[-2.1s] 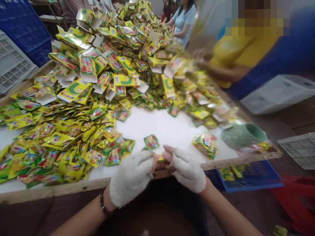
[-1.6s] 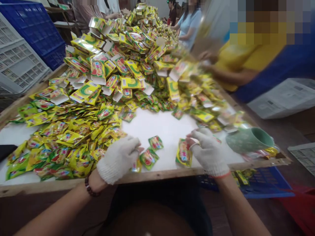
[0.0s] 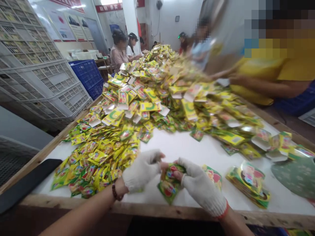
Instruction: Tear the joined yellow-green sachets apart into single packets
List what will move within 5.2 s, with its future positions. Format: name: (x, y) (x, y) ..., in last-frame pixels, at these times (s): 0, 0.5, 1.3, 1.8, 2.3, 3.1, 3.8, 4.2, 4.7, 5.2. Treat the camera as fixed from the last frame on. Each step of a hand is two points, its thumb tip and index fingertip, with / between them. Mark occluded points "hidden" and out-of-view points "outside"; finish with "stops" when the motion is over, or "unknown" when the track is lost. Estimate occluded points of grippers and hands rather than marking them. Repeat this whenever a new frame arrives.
yellow-green small carton: hidden hidden (159, 146) (170, 160) (172, 158) (176, 185) (176, 188) (177, 189) (218, 175) (218, 173)
green sachets: (174, 172) (172, 167) (186, 154) (191, 159) hidden hidden hidden hidden hidden hidden
green sachet: (168, 190) (168, 190) (168, 190) (168, 190) (168, 190) hidden hidden hidden (172, 187) (168, 171)
left hand: (164, 158)/(163, 157) (140, 114)/(137, 110) (154, 149)/(161, 141) (166, 165)/(171, 152) (166, 163)/(168, 151) (174, 179)/(170, 168) (172, 174)/(174, 177) (168, 183)/(176, 184) (164, 180)/(174, 174) (145, 145)/(146, 146)
right hand: (174, 171)/(172, 170) (171, 165)/(171, 169) (184, 153)/(183, 153) (187, 157)/(187, 154) (189, 160)/(185, 155) (186, 175)/(185, 168) (184, 173)/(182, 177) (189, 182)/(181, 183) (223, 160)/(218, 159) (171, 170)/(167, 172)

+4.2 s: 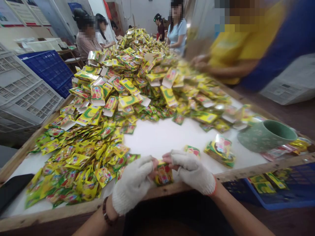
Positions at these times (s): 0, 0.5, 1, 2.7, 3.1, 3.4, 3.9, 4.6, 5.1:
yellow-green small carton: (163, 172) (196, 152) stops
yellow-green small carton: hidden hidden hidden (135, 96) (144, 123) (151, 146) (153, 152) (153, 148) (158, 162)
green sachet: hidden (158, 172) (152, 158) (156, 151) (161, 149) (165, 146) (162, 153) hidden hidden
left hand: (152, 169)/(160, 168) (151, 168)/(160, 160) (128, 140)/(129, 140) (134, 103)/(133, 101) unknown
right hand: (170, 164)/(163, 167) (197, 138)/(194, 139) (155, 157)/(152, 160) (155, 151)/(155, 146) (161, 143)/(158, 142) (166, 137)/(164, 139) (159, 148)/(158, 148) (155, 152)/(153, 153) (166, 153)/(166, 148)

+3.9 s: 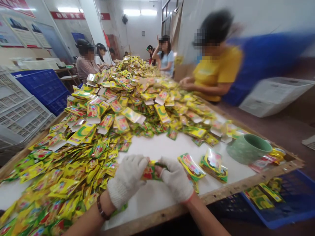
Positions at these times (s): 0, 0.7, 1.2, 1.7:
yellow-green small carton: (150, 170) (150, 166) (155, 182) (153, 194)
left hand: (142, 178)/(147, 161) (147, 171)/(147, 155) (153, 179)/(147, 170) (150, 179)/(146, 174)
right hand: (155, 166)/(154, 166) (152, 171)/(149, 172) (163, 171)/(162, 166) (158, 178)/(155, 171)

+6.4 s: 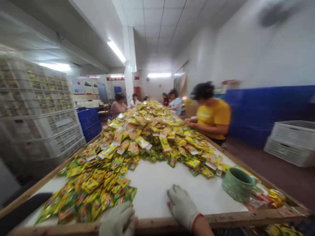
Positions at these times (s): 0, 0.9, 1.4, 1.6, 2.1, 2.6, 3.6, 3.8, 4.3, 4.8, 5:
bunch of yellow-green sachets: hidden hidden hidden hidden hidden hidden (145, 165) (147, 164) (148, 165) (144, 168) (141, 171)
right hand: (171, 205)/(168, 192) (172, 206)/(166, 190) (146, 158)/(148, 152) (142, 169)/(141, 163) (151, 155)/(151, 158) (153, 158)/(153, 154) (142, 166)/(143, 166) (144, 162)/(146, 163) (145, 162)/(147, 162) (141, 165)/(144, 168) (142, 168)/(144, 169)

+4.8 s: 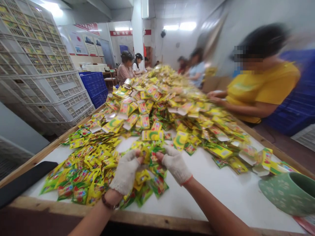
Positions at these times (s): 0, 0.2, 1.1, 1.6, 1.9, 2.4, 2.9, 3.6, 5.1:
yellow-green small carton: (145, 122) (145, 122) (156, 125) (159, 162) (163, 160) (162, 170) (163, 173) (165, 172) (168, 168)
bunch of yellow-green sachets: (157, 155) (152, 158) (180, 143) (172, 150) (176, 159) (175, 166) (173, 167) (172, 166) hidden
left hand: (146, 156)/(141, 154) (151, 158)/(146, 156) (152, 135)/(158, 131) (150, 147)/(156, 145) (156, 163)/(158, 148) (159, 172)/(158, 162) (162, 176)/(161, 164) (160, 174)/(161, 163) (162, 175)/(164, 161)
right hand: (154, 153)/(157, 154) (154, 154)/(156, 156) (176, 138)/(178, 141) (172, 146)/(166, 148) (173, 152)/(169, 151) (172, 163)/(172, 163) (169, 164)/(170, 167) (171, 166)/(170, 160) (172, 175)/(165, 173)

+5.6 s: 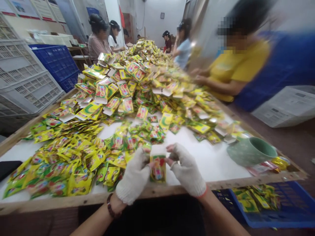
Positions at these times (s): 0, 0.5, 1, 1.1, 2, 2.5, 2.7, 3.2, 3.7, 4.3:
yellow-green small carton: (158, 167) (158, 173) (158, 173) (159, 173) (159, 172) (202, 156) stops
bunch of yellow-green sachets: hidden hidden hidden hidden hidden hidden hidden (157, 132) (159, 132) (150, 137)
left hand: (155, 162)/(152, 153) (157, 160)/(154, 158) (156, 159)/(156, 161) (156, 159)/(156, 161) (153, 161)/(153, 167) (144, 146)/(142, 145) (133, 145)/(134, 143) (142, 142)/(143, 139) (141, 133)/(139, 136) (143, 137)/(141, 141)
right hand: (168, 158)/(165, 152) (163, 159)/(163, 152) (161, 158)/(160, 162) (161, 158)/(161, 163) (165, 161)/(161, 164) (163, 138)/(160, 136) (154, 136)/(150, 135) (158, 130)/(156, 131) (160, 128)/(161, 131) (154, 140)/(153, 142)

